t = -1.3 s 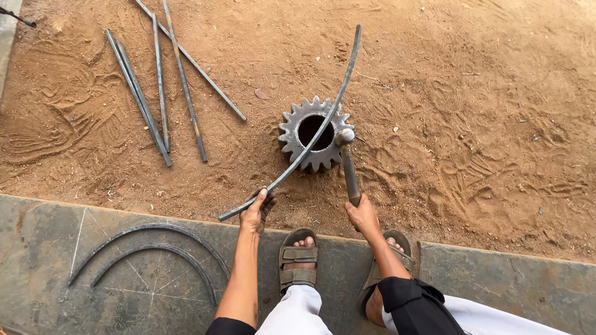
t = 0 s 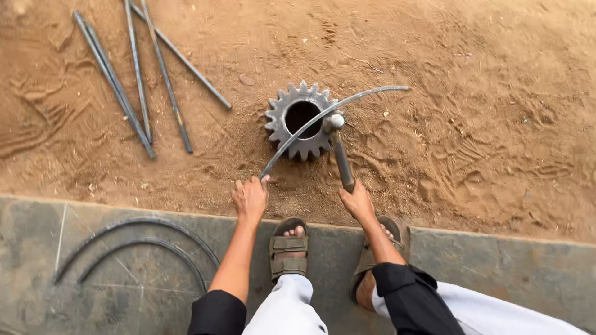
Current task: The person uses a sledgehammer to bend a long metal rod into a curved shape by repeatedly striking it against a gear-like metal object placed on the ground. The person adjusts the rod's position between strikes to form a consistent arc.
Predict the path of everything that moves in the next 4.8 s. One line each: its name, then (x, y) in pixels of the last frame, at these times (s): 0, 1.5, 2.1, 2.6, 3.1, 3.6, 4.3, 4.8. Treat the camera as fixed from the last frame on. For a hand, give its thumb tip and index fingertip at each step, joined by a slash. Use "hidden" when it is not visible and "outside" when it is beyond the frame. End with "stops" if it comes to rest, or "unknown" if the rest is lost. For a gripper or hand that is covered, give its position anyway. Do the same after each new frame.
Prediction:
long curved metal rod: (319, 116) (300, 132) (294, 132) (286, 142) (273, 151) (269, 153) (258, 159) (247, 165)
wooden-handled sledgehammer: (340, 154) (404, 96) (351, 122) (330, 137) (497, 125) (376, 93) (375, 92) (342, 137)
left hand: (266, 173)/(255, 180) (260, 169)/(250, 181) (255, 171)/(247, 176) (247, 176)/(233, 187) (237, 184)/(221, 194) (230, 189)/(216, 198) (213, 193)/(201, 197) (205, 196)/(192, 199)
right hand: (339, 188)/(350, 185) (377, 150)/(372, 150) (344, 163)/(346, 167) (328, 158)/(336, 161) (383, 135)/(388, 129) (356, 154)/(360, 158) (354, 154)/(358, 156) (334, 167)/(337, 177)

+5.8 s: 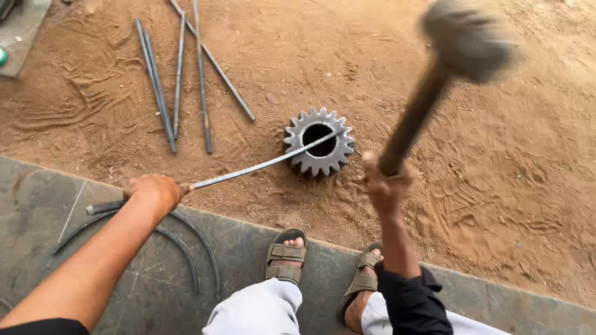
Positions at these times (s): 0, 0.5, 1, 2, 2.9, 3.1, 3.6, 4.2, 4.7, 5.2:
long curved metal rod: (228, 176) (219, 178) (211, 174) (247, 165) (294, 158) (292, 163) (304, 150) (278, 166) (272, 169) (259, 176)
wooden-handled sledgehammer: (426, 98) (357, 153) (341, 152) (354, 168) (343, 186) (344, 184) (343, 185) (383, 118) (350, 156) (354, 134)
left hand: (192, 186)/(166, 184) (185, 183)/(151, 177) (176, 179)/(143, 177) (195, 192)/(176, 196) (251, 212)/(243, 219) (251, 217)/(243, 224) (244, 213)/(237, 221) (234, 192)/(221, 204) (229, 198)/(216, 207) (218, 204)/(205, 211)
right hand: (368, 157)/(373, 164) (336, 195)/(341, 196) (344, 187)/(346, 182) (350, 212)/(350, 211) (342, 227)/(345, 229) (338, 223)/(342, 223) (334, 220)/(340, 222) (376, 177)/(361, 171) (348, 180)/(340, 187) (344, 167)/(343, 165)

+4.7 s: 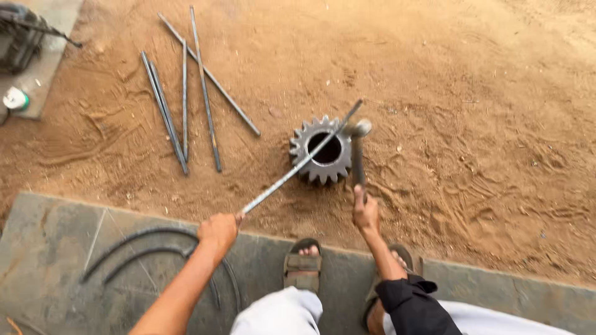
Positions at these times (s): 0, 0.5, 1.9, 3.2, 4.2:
long curved metal rod: (282, 181) (270, 189) (238, 187) (274, 172) (224, 141)
wooden-handled sledgehammer: (358, 160) (360, 139) (335, 165) (353, 176) (353, 180)
left hand: (243, 213)/(231, 223) (233, 219)/(221, 227) (190, 207)/(173, 208) (233, 236)/(223, 246) (140, 102)/(159, 123)
right hand: (358, 184)/(351, 192) (353, 172)/(352, 171) (338, 188)/(344, 193) (349, 203)/(357, 214) (348, 208)/(356, 219)

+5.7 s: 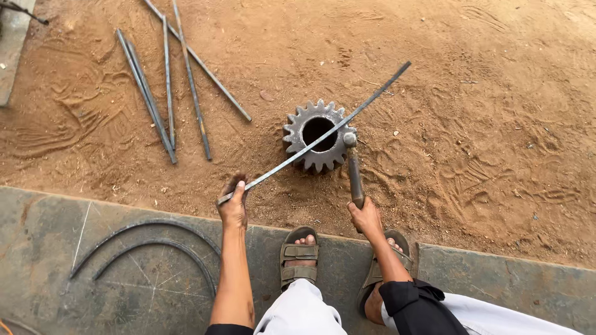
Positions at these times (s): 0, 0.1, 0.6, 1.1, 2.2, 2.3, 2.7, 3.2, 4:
long curved metal rod: (316, 141) (317, 140) (316, 142) (317, 144) (300, 156) (297, 157) (290, 159) (280, 157) (273, 166)
wooden-handled sledgehammer: (354, 170) (355, 169) (429, 130) (365, 164) (378, 147) (394, 127) (376, 142) (485, 92) (497, 99)
left hand: (243, 181)/(239, 172) (242, 181)/(238, 172) (242, 184)/(240, 178) (243, 183)/(242, 177) (207, 180)/(217, 196) (203, 181)/(213, 195) (197, 185)/(206, 199) (192, 188)/(203, 201) (187, 204)/(200, 215)
right hand: (351, 204)/(360, 203) (353, 202)/(361, 204) (390, 178)/(383, 169) (360, 191)/(362, 206) (368, 182)/(366, 189) (384, 177)/(380, 175) (352, 172)/(359, 174) (399, 157)/(394, 150) (385, 149)/(381, 152)

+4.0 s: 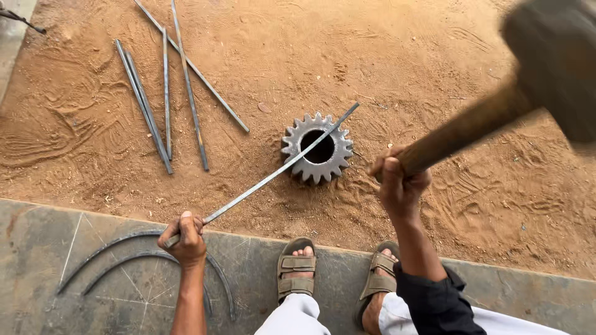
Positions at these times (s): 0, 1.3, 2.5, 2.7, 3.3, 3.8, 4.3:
long curved metal rod: (270, 177) (241, 188) (250, 189) (280, 195) (288, 188) (292, 187) (285, 175)
wooden-handled sledgehammer: (489, 114) (394, 103) (347, 178) (338, 183) (348, 185) stops
left hand: (183, 215)/(196, 227) (135, 198)/(151, 212) (152, 186)/(162, 200) (194, 200)/(198, 206) (188, 192)/(190, 192) (187, 195)/(192, 193) (170, 171)/(180, 176)
right hand: (382, 161)/(379, 163) (360, 164)/(364, 166) (347, 216)/(349, 218) (342, 220)/(346, 223) (345, 224)/(351, 234) stops

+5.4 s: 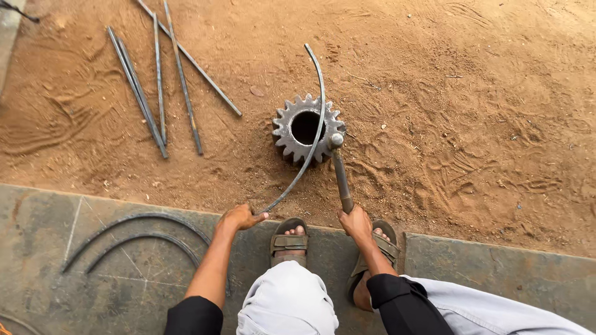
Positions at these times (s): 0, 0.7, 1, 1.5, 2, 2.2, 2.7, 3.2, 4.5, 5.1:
long curved metal rod: (316, 141) (327, 133) (328, 121) (347, 97) (341, 104) (342, 98) (325, 121) (315, 130) (297, 144) (280, 147)
wooden-handled sledgehammer: (340, 173) (348, 177) (348, 173) (347, 173) (474, 166) (340, 148) (478, 163) (399, 88) (355, 132) (335, 146)
left hand: (275, 213)/(254, 220) (293, 209)/(287, 225) (276, 180)/(270, 186) (289, 164)/(280, 174) (290, 167)/(281, 176) (286, 168)/(281, 173) (267, 180)/(263, 182) (257, 187)/(251, 188) (233, 191)/(232, 192) (210, 193)/(208, 192)
right hand: (340, 211)/(348, 214) (346, 214)/(352, 215) (342, 208)/(354, 202) (343, 195)/(350, 206) (378, 164)/(370, 148) (337, 169)/(345, 173) (375, 155)/(372, 143) (364, 153)/(360, 154) (349, 171)/(349, 183) (335, 178)/(339, 186)

